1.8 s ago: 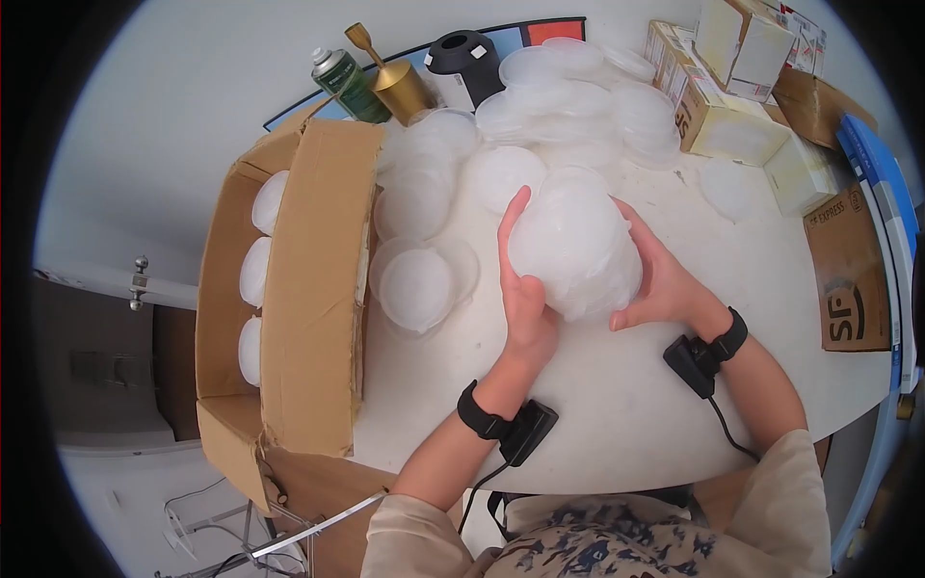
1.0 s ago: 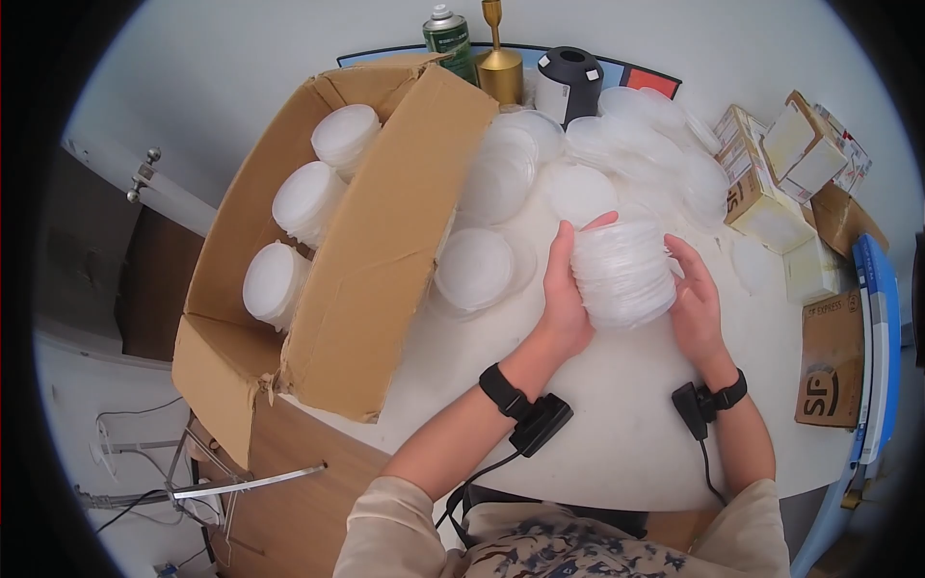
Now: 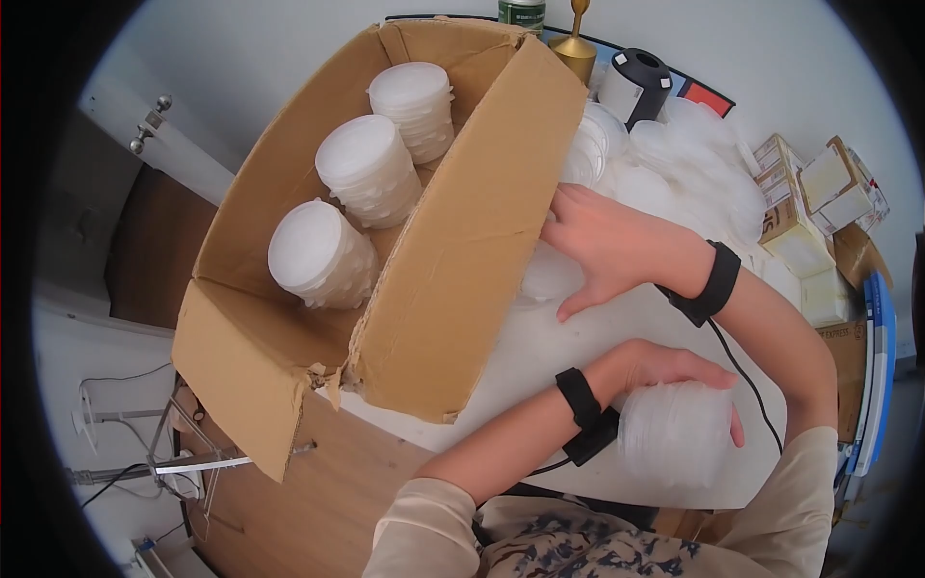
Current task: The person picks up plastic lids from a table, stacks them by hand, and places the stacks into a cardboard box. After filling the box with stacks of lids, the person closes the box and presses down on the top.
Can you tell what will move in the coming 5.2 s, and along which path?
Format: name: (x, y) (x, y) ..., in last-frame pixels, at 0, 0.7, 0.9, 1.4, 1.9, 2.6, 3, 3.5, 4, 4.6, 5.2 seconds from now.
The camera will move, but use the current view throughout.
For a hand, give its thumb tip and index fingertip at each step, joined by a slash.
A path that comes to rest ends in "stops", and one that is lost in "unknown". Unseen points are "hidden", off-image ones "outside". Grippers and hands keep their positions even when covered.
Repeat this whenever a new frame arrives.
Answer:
tall stack of translucent plastic lids: (675, 433) (677, 435) (677, 436) (676, 437) (677, 436) (686, 404) (706, 369) (706, 376) (707, 379) (710, 374) (712, 368)
short stack of translucent plastic lids: (548, 270) (558, 274) (556, 278) (542, 288) (573, 270) (793, 221) (789, 329) (766, 343) (758, 344) (767, 336) (769, 318)
left hand: (737, 382)/(734, 441) (738, 387)/(739, 436) (739, 387)/(740, 434) (736, 396)/(734, 438) (736, 398)/(732, 438) (736, 347)/(743, 389) (725, 298)/(742, 337) (725, 319)/(722, 326) (728, 326)/(726, 329) (727, 321)/(725, 325) (726, 310)/(729, 318)
right hand: (572, 305)/(525, 225) (570, 298)/(528, 227) (572, 302)/(529, 234) (545, 307)/(511, 252) (588, 299)/(538, 224) (796, 244)/(782, 164) (791, 376)/(777, 261) (761, 394)/(753, 295) (754, 394)/(742, 298) (766, 392)/(749, 282) (763, 369)/(761, 266)

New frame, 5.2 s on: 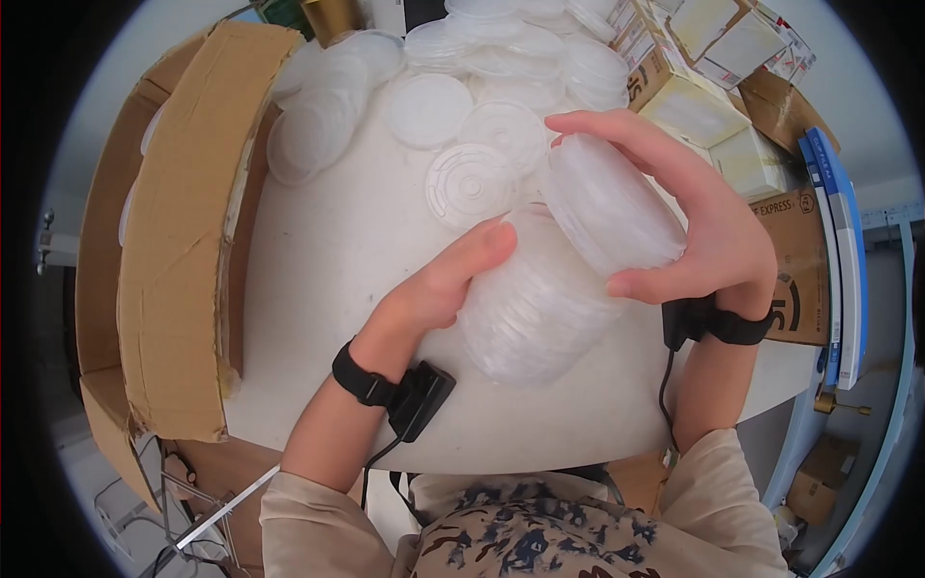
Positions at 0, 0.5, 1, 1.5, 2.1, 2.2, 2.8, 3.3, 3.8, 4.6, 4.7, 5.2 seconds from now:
tall stack of translucent plastic lids: (538, 303) (533, 300) (538, 307) (537, 308) (538, 309) (537, 310) (536, 309) (536, 306) (541, 300) (548, 289) (549, 290) (543, 284)
short stack of translucent plastic lids: (611, 207) (604, 203) (599, 233) (599, 237) (600, 227) (590, 231) (591, 218) (575, 223) (635, 189) (588, 237) (588, 237) (580, 225)
left hand: (505, 218)/(571, 220) (500, 203)/(571, 207) (514, 216)/(569, 209) (518, 222)/(568, 208) (528, 225)/(568, 207) (525, 226)/(565, 206) stops
right hand: (626, 292)/(565, 128) (615, 281)/(561, 124) (621, 322)/(541, 166) (615, 323)/(537, 170) (616, 328)/(536, 153) (604, 332)/(526, 159) (598, 325)/(527, 140) (584, 334)/(513, 147) (641, 324)/(570, 105) (603, 352)/(518, 183) (607, 354)/(520, 184) (620, 380)/(509, 165)

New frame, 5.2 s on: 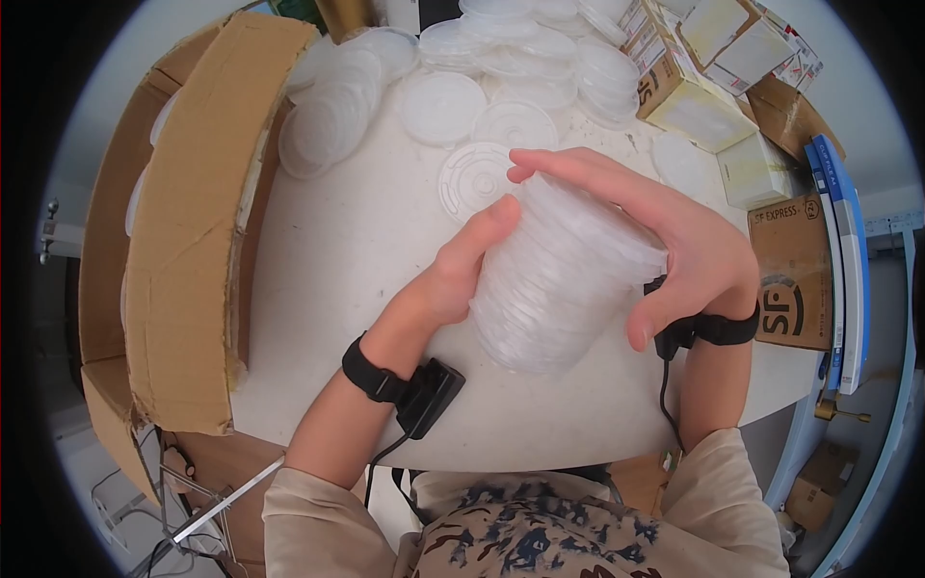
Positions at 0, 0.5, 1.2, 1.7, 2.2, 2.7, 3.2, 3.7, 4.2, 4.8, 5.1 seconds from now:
tall stack of translucent plastic lids: (556, 282) (553, 274) (553, 274) (547, 277) (509, 231) (518, 225) (535, 199) (529, 193) (489, 160) (585, 157) (528, 240)
short stack of translucent plastic lids: (596, 224) (587, 206) (580, 213) hidden hidden hidden hidden hidden hidden hidden hidden
left hand: (504, 190)/(569, 202) (487, 180)/(563, 192) (486, 179)/(567, 194) (492, 177)/(573, 193) (401, 152)/(521, 141) (419, 145)/(520, 145) (413, 141)/(494, 141) (540, 217)/(461, 109) (532, 220)/(402, 104) (419, 124)/(418, 10) (414, 141)/(385, 60)
right hand: (632, 377)/(526, 164) (625, 264)/(525, 142) (611, 270)/(516, 162) (604, 307)/(509, 183) (570, 340)/(523, 133) (577, 282)/(519, 145) (595, 250)/(558, 109) (575, 244)/(527, 123) (562, 286)/(555, 112) (597, 305)/(605, 81) (608, 322)/(655, 111)

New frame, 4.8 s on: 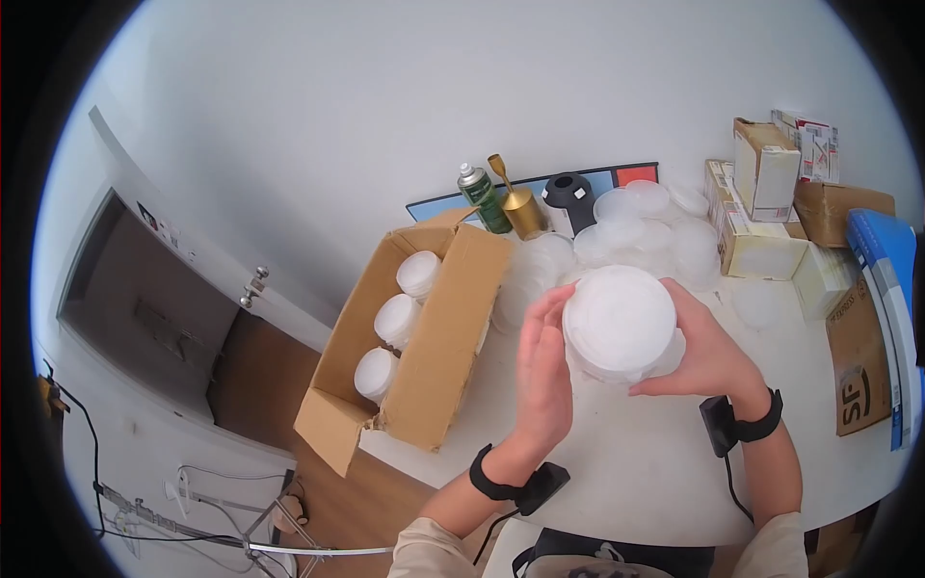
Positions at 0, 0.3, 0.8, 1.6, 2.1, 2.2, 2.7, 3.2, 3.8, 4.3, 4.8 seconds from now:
tall stack of translucent plastic lids: (623, 327) (598, 358) (591, 388) (389, 291) (396, 294) (399, 290) (409, 282) (413, 287) (425, 288) stops
left hand: (551, 330)/(556, 282) (553, 331)/(549, 295) (531, 383)/(555, 350) (388, 289)/(398, 247) (394, 294)/(411, 279) (396, 287)/(410, 276) (407, 269)/(421, 266) (415, 277)/(426, 262) (424, 277)/(424, 257) (417, 278)/(424, 262) (427, 285)/(421, 271)
right hand: (635, 391)/(629, 291) (636, 396)/(623, 310) (639, 416)/(616, 330) (625, 412)/(597, 341) (621, 398)/(598, 339) (620, 399)/(598, 340) (619, 402)/(597, 345) (619, 404)/(597, 349) (620, 405)/(597, 353) stops

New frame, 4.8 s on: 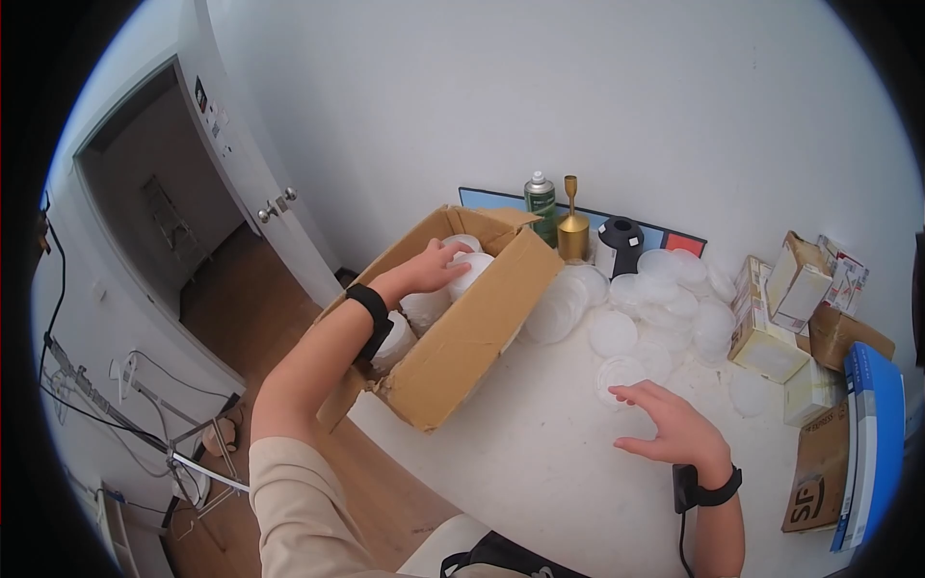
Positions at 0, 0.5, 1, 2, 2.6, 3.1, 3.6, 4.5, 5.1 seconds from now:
left hand: (468, 269)/(465, 254) (468, 281)/(467, 264) (455, 272)/(461, 258) (448, 278)/(467, 253) (462, 269)/(456, 241) (460, 230)/(456, 219) (540, 277)/(553, 216) (612, 363)/(604, 344) (619, 386)/(616, 356)
right hand: (622, 444)/(617, 393) (622, 445)/(616, 394) (622, 444)/(617, 394) (656, 410)/(654, 369) (657, 403)/(655, 364) (684, 386)/(687, 352) (680, 365)/(681, 346) (664, 382)/(677, 358) (667, 383)/(679, 361)

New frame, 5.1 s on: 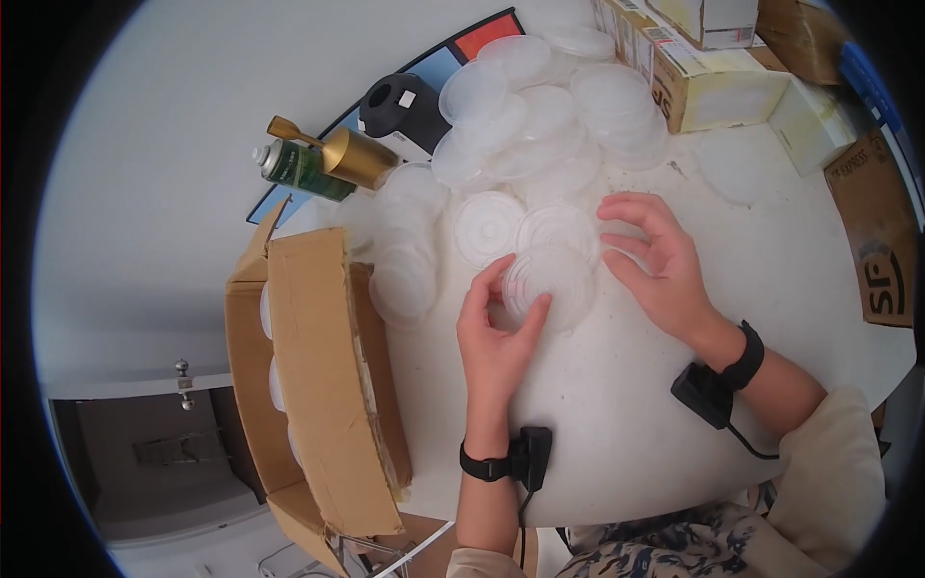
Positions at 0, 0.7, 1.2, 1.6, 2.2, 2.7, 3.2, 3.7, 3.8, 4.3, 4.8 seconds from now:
round clear plastic lid: (543, 286) (550, 291) (530, 288) (534, 287) (556, 280) (561, 274) (567, 281) (554, 214) (549, 223) (537, 247) (532, 249)
round clear plastic lid: (558, 240) (558, 240) (564, 238) (557, 256) (564, 254) (571, 257) (576, 260) (559, 206) (554, 215) (543, 238) (539, 240)
left hand: (546, 300)/(512, 263) (544, 298)/(516, 269) (518, 298)/(500, 295) (539, 307)/(532, 304) (568, 319)/(560, 290) (582, 330)/(571, 298) (575, 326)/(555, 301) (448, 260)/(427, 238) (455, 261)/(428, 237) (415, 271)/(394, 260) (429, 282)/(371, 280)
right hand: (609, 256)/(603, 213) (610, 260)/(601, 209) (605, 259)/(596, 194) (594, 268)/(576, 215) (590, 263)/(575, 216) (585, 292)/(574, 212) (590, 281)/(564, 214) (594, 207)/(552, 159) (588, 209)/(547, 166) (563, 226)/(527, 173) (555, 237)/(520, 179)

